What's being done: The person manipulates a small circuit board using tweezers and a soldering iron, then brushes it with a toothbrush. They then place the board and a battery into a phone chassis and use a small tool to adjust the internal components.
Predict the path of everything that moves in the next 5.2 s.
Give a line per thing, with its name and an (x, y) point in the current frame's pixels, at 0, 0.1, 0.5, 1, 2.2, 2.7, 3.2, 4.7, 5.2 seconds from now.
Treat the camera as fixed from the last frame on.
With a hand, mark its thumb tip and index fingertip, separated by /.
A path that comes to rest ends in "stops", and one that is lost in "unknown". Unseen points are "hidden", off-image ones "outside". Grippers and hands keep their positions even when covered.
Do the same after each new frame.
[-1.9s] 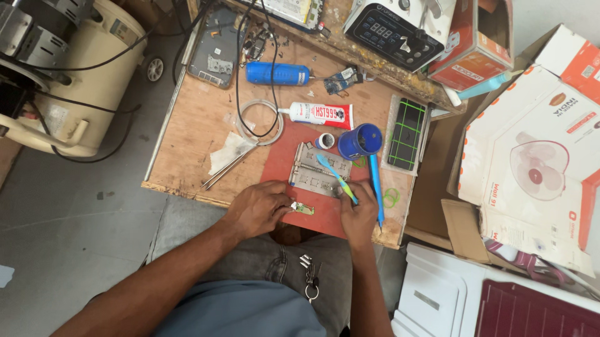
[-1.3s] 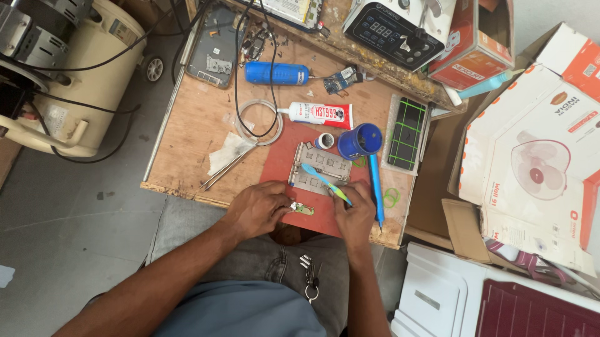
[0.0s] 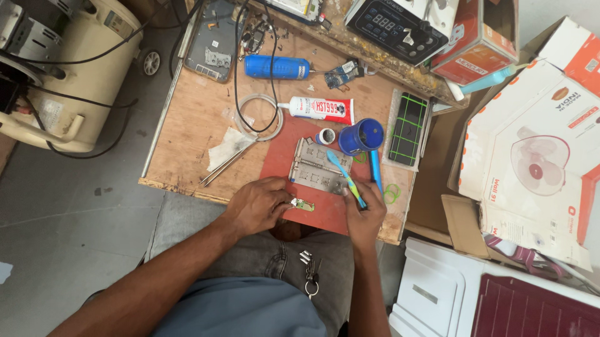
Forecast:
blue and green toothbrush: (348, 179) (346, 182) (310, 216) (312, 222) (326, 226) (313, 228) (308, 227) (323, 232) (330, 229)
right hand: (347, 191)/(352, 181) (350, 202)/(356, 186) (313, 239)/(314, 223) (315, 236)/(315, 222) (326, 239)/(333, 225) (312, 241)/(319, 223) (307, 246)/(310, 228) (325, 245)/(328, 226) (328, 243)/(330, 224)

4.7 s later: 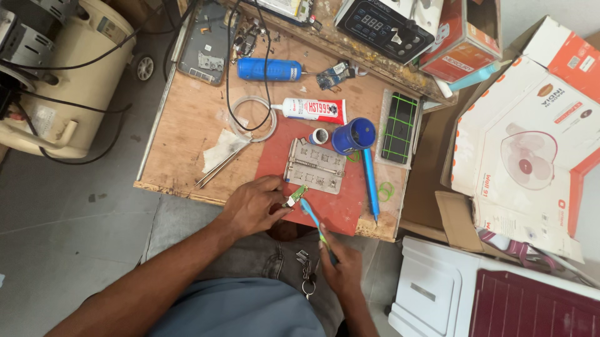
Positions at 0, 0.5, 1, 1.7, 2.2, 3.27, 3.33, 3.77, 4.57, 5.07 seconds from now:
blue and green toothbrush: (320, 230) (326, 227) (315, 222) (369, 204) (309, 222) (377, 208) (371, 207) (359, 196) stops
small green circuit board: (295, 196) (297, 197) (297, 196) (298, 198) (297, 198) (297, 202) (297, 201) (294, 202) (329, 245) (382, 309)
left hand: (287, 212)/(281, 206) (288, 213)/(279, 208) (288, 212)/(280, 207) (278, 203)/(284, 199) (285, 206)/(288, 197) (282, 206)/(288, 197) (281, 207)/(289, 197) (281, 204)/(290, 198) outside/(360, 334) (358, 298)/(355, 292)
right hand: (322, 243)/(324, 224) (324, 241)/(326, 221) (324, 241)/(324, 222) (368, 223)/(379, 202) (310, 240)/(312, 222) (376, 228)/(384, 210) (373, 226)/(381, 209) (359, 218)/(364, 198) outside/(409, 324) (400, 311)/(402, 288)

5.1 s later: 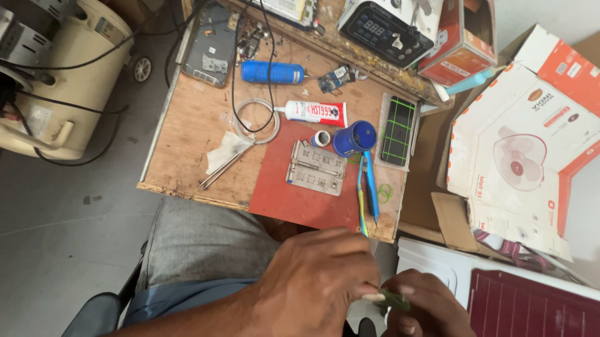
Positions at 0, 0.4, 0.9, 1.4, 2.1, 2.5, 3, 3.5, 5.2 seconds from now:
small green circuit board: (392, 300) (408, 258) (379, 256) (356, 232) (337, 226) (314, 194) (309, 195) (314, 196) (314, 196)
left hand: (366, 292)/(363, 286) (389, 261)/(396, 249) (377, 261)/(382, 247) (349, 236)/(349, 228) (328, 237)/(326, 209) outside/(323, 318) (331, 289)/(343, 247) (276, 190)/(275, 175) (267, 200)/(259, 195)
right hand: (404, 306)/(406, 284) (387, 294)/(393, 255) (401, 270)/(407, 262) (379, 245)/(388, 231) (355, 234)/(368, 217) (323, 205)/(327, 192) (323, 203)/(328, 189) (331, 168)/(328, 163) outside

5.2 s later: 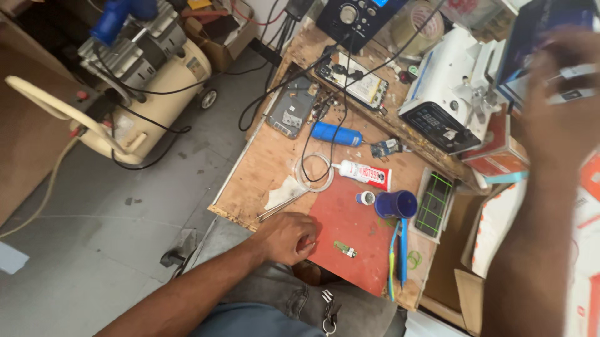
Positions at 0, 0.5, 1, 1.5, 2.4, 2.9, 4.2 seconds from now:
small green circuit board: (345, 249) (345, 249) (345, 249) (345, 249) (345, 249) (345, 249) (398, 257)
open phone chassis with white battery: (352, 80) (346, 77) (347, 80) (357, 82) (345, 233) (329, 238) (350, 246)
left hand: (311, 247)/(304, 241) (313, 248)/(306, 243) (313, 250)/(308, 244) (312, 248)/(308, 242) (319, 243)/(321, 192) (315, 251)/(333, 216) (343, 265)/(359, 229)
right hand: (531, 88)/(557, 58) (355, 102)/(363, 63) (351, 107)/(364, 64) (362, 109)/(377, 68) (339, 255)/(359, 220) (361, 258)/(380, 232) (387, 269)/(387, 254)

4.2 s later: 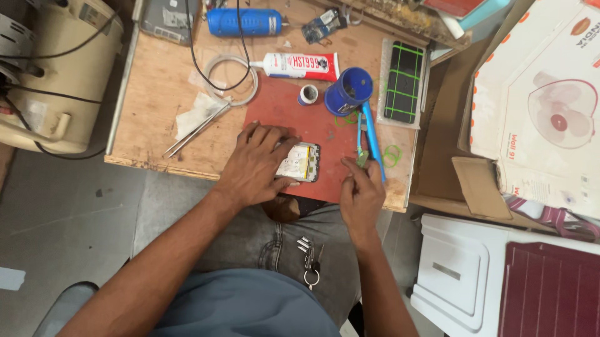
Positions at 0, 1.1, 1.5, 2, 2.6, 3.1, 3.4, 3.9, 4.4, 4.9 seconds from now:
small green circuit board: (362, 159) (342, 163) (346, 173) (325, 168) (318, 221) (307, 218) (311, 215) (267, 179) (208, 130) (191, 127)
metal tweezers: (198, 129) (198, 129) (198, 129) (198, 129) (198, 129) (202, 132) (271, 120) (238, 126) (245, 131) (250, 147)
crumpled white tissue: (199, 114) (199, 114) (199, 114) (199, 114) (199, 114) (199, 114) (199, 114) (199, 114) (227, 120) (206, 114)
left hand: (292, 185)/(298, 138) (315, 175)/(318, 146) (339, 171)/(339, 150) (315, 171)/(325, 156) (309, 221)/(320, 204) (295, 223)/(310, 205) (299, 221)/(312, 205) (208, 158)/(193, 133) (219, 122)/(222, 118) (195, 115)/(202, 119)
right hand: (349, 176)/(343, 159) (345, 170)/(356, 152) (351, 174)/(355, 158) (380, 170)/(382, 162) (338, 185)/(339, 173) (216, 129)/(207, 123) (277, 128)/(264, 112) (248, 139)/(241, 125) (247, 148)/(251, 142) (255, 164)/(258, 158)

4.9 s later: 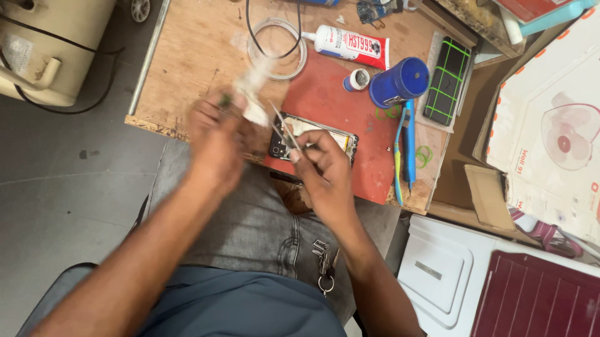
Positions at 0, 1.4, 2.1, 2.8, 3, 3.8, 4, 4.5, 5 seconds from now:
small green circuit board: (227, 101) (294, 152) (307, 169) (311, 178) (313, 178) (310, 192) (309, 191) (308, 185) (309, 190)
metal tweezers: (289, 133) (356, 189) (350, 192) (346, 188) (347, 189) (345, 200) stops
crumpled white tissue: (253, 89) (266, 79) stops
left hand: (248, 89)/(253, 95) (288, 170)/(313, 126) (307, 185)/(322, 149) (310, 187)/(326, 166) (305, 188)/(324, 167) (305, 202)/(322, 193) (310, 204)/(315, 197) (307, 197)/(315, 183) (310, 199)/(315, 196)
right hand: (298, 153)/(300, 147) (352, 200)/(362, 188) (360, 200)/(363, 193) (361, 200)/(361, 190) (360, 202)/(360, 190) (350, 204)/(349, 193) (351, 210)/(350, 198) stops

